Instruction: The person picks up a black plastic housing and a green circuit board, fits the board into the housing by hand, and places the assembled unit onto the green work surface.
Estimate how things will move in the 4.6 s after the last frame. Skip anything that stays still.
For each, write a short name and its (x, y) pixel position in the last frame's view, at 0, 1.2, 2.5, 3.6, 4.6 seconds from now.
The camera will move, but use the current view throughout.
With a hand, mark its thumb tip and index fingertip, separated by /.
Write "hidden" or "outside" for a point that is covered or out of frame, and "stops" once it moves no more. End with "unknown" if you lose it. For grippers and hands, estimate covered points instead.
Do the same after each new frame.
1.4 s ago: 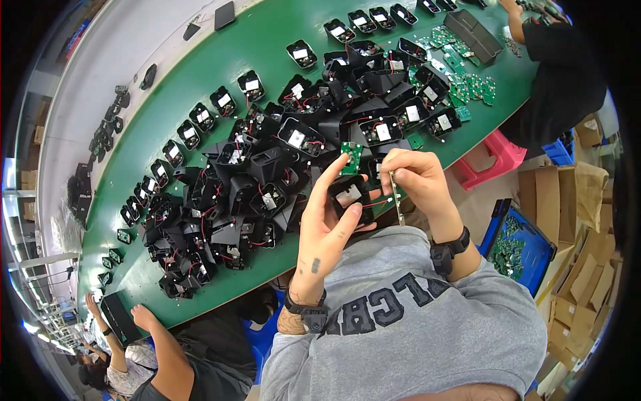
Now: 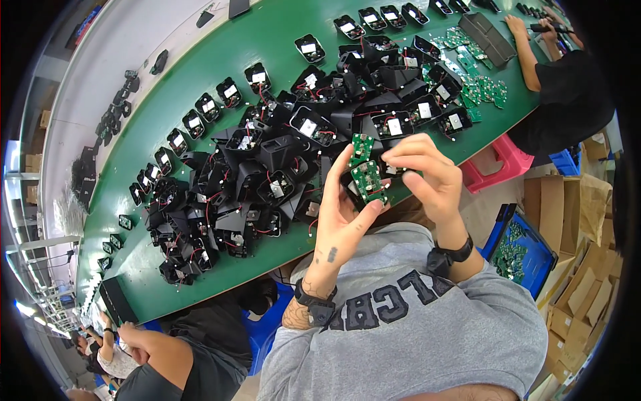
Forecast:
black plastic housing: (363, 186) (355, 183) (362, 187) (369, 185) (104, 201)
green circuit board: (370, 182) (379, 184) (376, 190) (369, 186) (104, 201)
left hand: (383, 205)/(352, 149) (367, 198)/(363, 162) (378, 204)/(368, 165) (378, 202)/(360, 159) (116, 204)/(99, 197)
right hand: (389, 186)/(388, 166) (380, 198)/(370, 199) (383, 198)/(382, 179) (382, 187)/(386, 164) (493, 108)/(490, 99)

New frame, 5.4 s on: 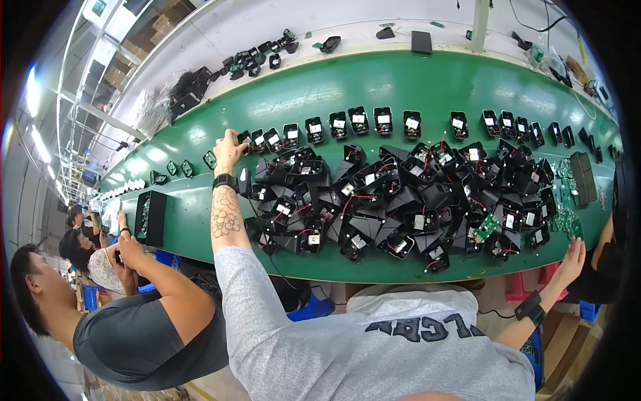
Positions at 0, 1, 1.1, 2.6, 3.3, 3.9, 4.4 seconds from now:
black plastic housing: (243, 142) (439, 218) (440, 220) (464, 242) (460, 242) (460, 247) (454, 245)
green circuit board: (575, 231) (482, 249) (483, 251) (493, 252) (481, 248) (484, 254) (481, 242)
left hand: (244, 144)/(235, 136) (463, 245)/(455, 205) (465, 245)/(459, 209) (476, 265)/(495, 242) (481, 259)/(477, 221) (479, 270)/(482, 231) (479, 259)/(473, 233)
right hand: (578, 245)/(579, 241) (495, 258)/(493, 257) (495, 258)/(492, 257) (499, 254)/(493, 254) (487, 262)/(493, 249) (485, 265)/(490, 260) (487, 260)/(490, 253)

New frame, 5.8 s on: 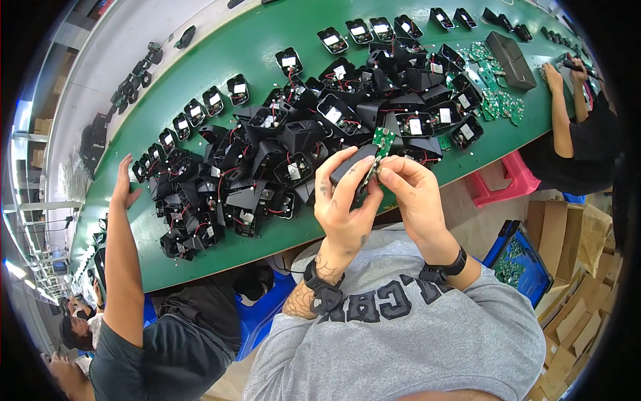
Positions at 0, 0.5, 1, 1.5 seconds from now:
black plastic housing: (353, 169) (356, 170) (352, 173) (370, 169)
green circuit board: (372, 172) (376, 171) (364, 178) (380, 159)
right hand: (384, 175)/(379, 173) (385, 176)/(382, 179) (370, 180)/(365, 177) (384, 170)/(389, 154)

